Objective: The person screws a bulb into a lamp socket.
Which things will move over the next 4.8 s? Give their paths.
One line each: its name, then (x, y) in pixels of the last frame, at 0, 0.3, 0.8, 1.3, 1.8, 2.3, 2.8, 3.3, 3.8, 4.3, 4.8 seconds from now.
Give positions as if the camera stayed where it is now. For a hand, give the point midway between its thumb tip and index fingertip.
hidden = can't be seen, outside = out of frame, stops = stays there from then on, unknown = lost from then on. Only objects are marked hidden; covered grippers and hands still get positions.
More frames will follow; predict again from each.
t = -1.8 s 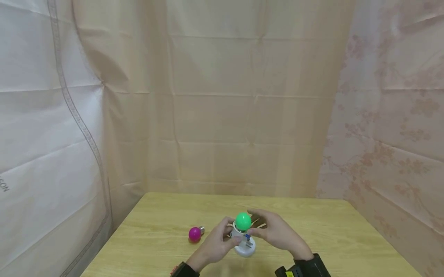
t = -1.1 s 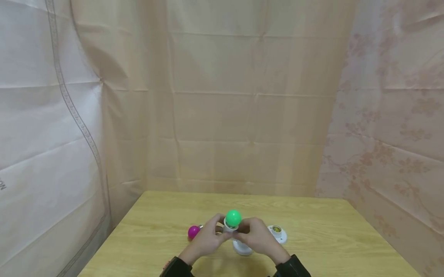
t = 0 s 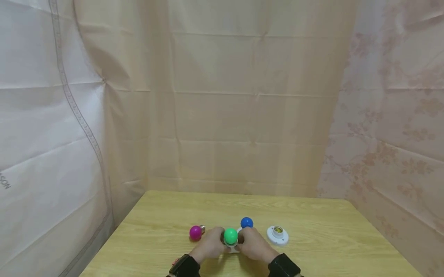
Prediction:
round white lamp socket: (277, 235) (277, 235) (277, 235) (277, 235) (277, 235) (277, 235) (276, 235) (270, 233) (250, 238) (238, 244) (236, 243)
left hand: (230, 245) (231, 244) (231, 241) (231, 242) (232, 242) (232, 242) (232, 242) (226, 242) (235, 235) (241, 242) (242, 245)
right hand: (235, 247) (236, 246) (238, 242) (239, 242) (256, 230) (276, 228) (279, 239) (271, 234) (251, 239) (242, 242) (241, 244)

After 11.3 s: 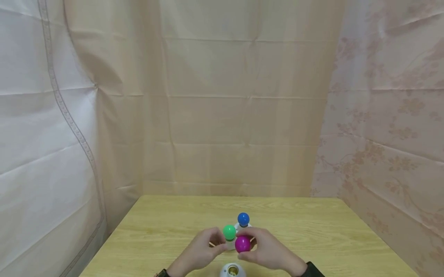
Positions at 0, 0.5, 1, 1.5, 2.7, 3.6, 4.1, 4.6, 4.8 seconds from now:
round white lamp socket: (232, 272) (232, 272) (233, 272) (233, 272) (228, 248) (233, 251) stops
magenta light bulb: (243, 245) (250, 246) (252, 250) (251, 252) (247, 229) (239, 232) stops
left hand: (229, 245) (222, 266) (231, 276) (235, 276) (233, 250) (238, 250) stops
right hand: (236, 246) (244, 248) (247, 252) (246, 253) (244, 226) (236, 230) stops

